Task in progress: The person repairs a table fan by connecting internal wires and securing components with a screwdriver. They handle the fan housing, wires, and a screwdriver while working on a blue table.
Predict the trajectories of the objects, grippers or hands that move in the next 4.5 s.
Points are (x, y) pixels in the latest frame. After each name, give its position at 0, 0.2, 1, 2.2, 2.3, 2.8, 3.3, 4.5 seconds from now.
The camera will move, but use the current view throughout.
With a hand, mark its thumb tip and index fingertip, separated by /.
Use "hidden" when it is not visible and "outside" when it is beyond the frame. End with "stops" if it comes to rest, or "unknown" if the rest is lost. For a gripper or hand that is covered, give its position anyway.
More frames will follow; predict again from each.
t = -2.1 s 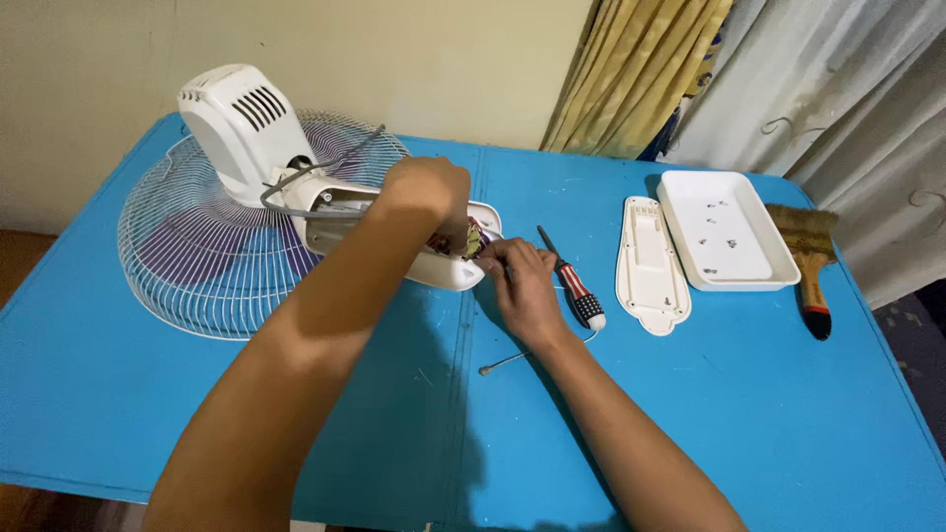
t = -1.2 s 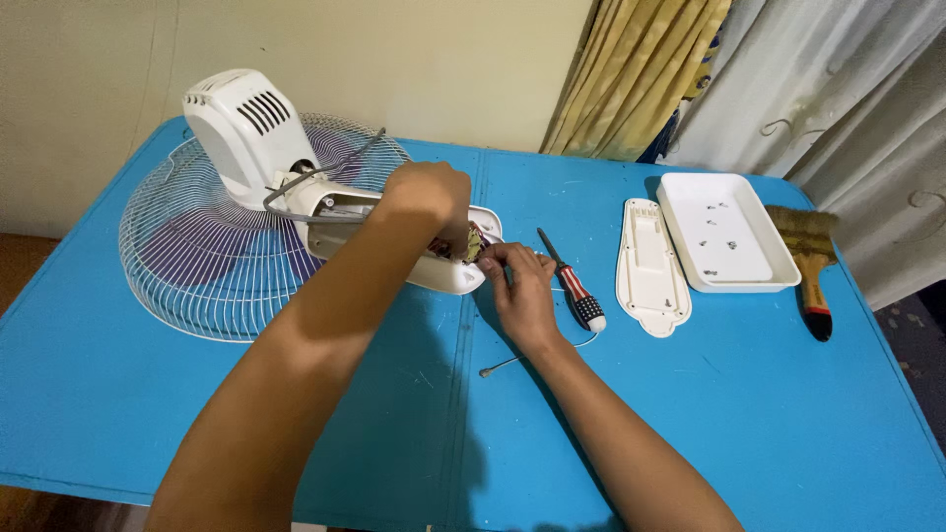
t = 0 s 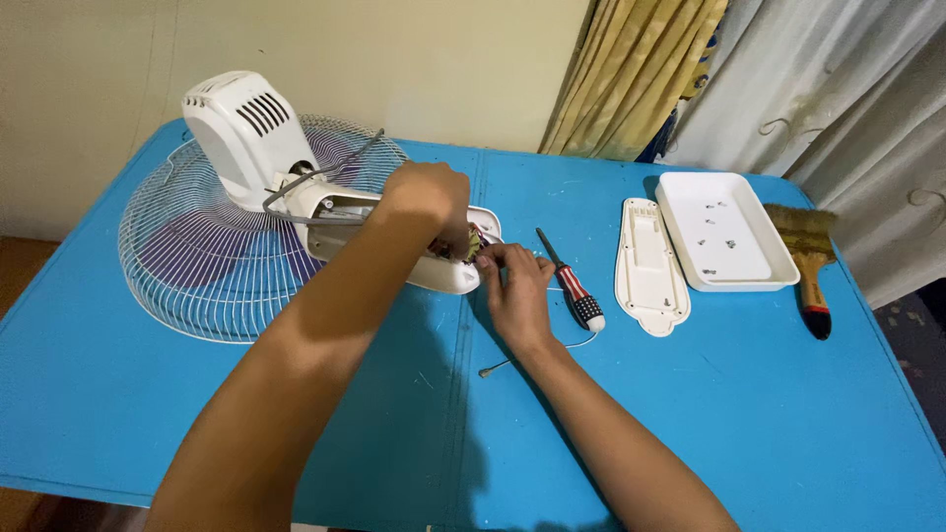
screwdriver with stars-and-stripes handle: (571, 282) (571, 282) (571, 282) (571, 282) (573, 280) (582, 271) (563, 296) (554, 297)
right hand: (479, 262)/(485, 258) (478, 259)/(482, 258) (478, 258)/(484, 255) (508, 244)/(509, 238) (536, 241)/(546, 238) (590, 290)/(602, 273) (585, 318)/(582, 292) (592, 301)/(580, 299)

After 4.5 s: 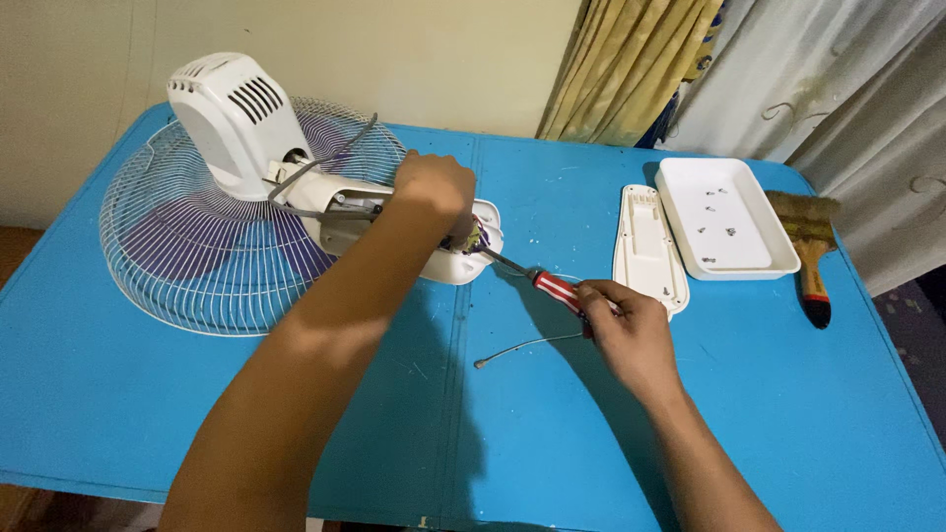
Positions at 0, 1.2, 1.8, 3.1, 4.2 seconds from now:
right hand: (589, 291)/(577, 289) (575, 297)/(566, 289) (576, 295)/(566, 289) (562, 302)/(555, 295) (567, 297)/(560, 294)

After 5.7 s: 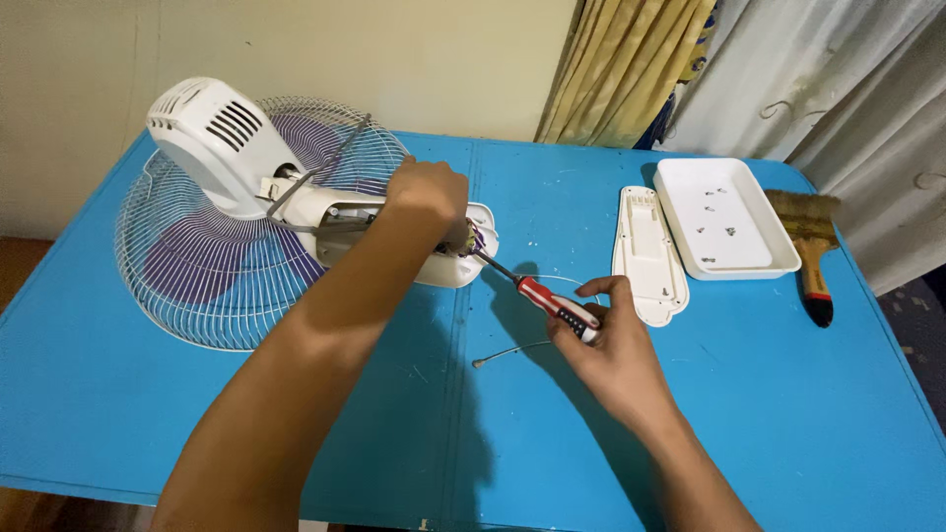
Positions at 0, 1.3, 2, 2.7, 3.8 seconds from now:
right hand: (553, 318)/(577, 293) (550, 333)/(573, 312) (574, 296)/(579, 342) (539, 343)/(571, 297) (545, 335)/(570, 311)

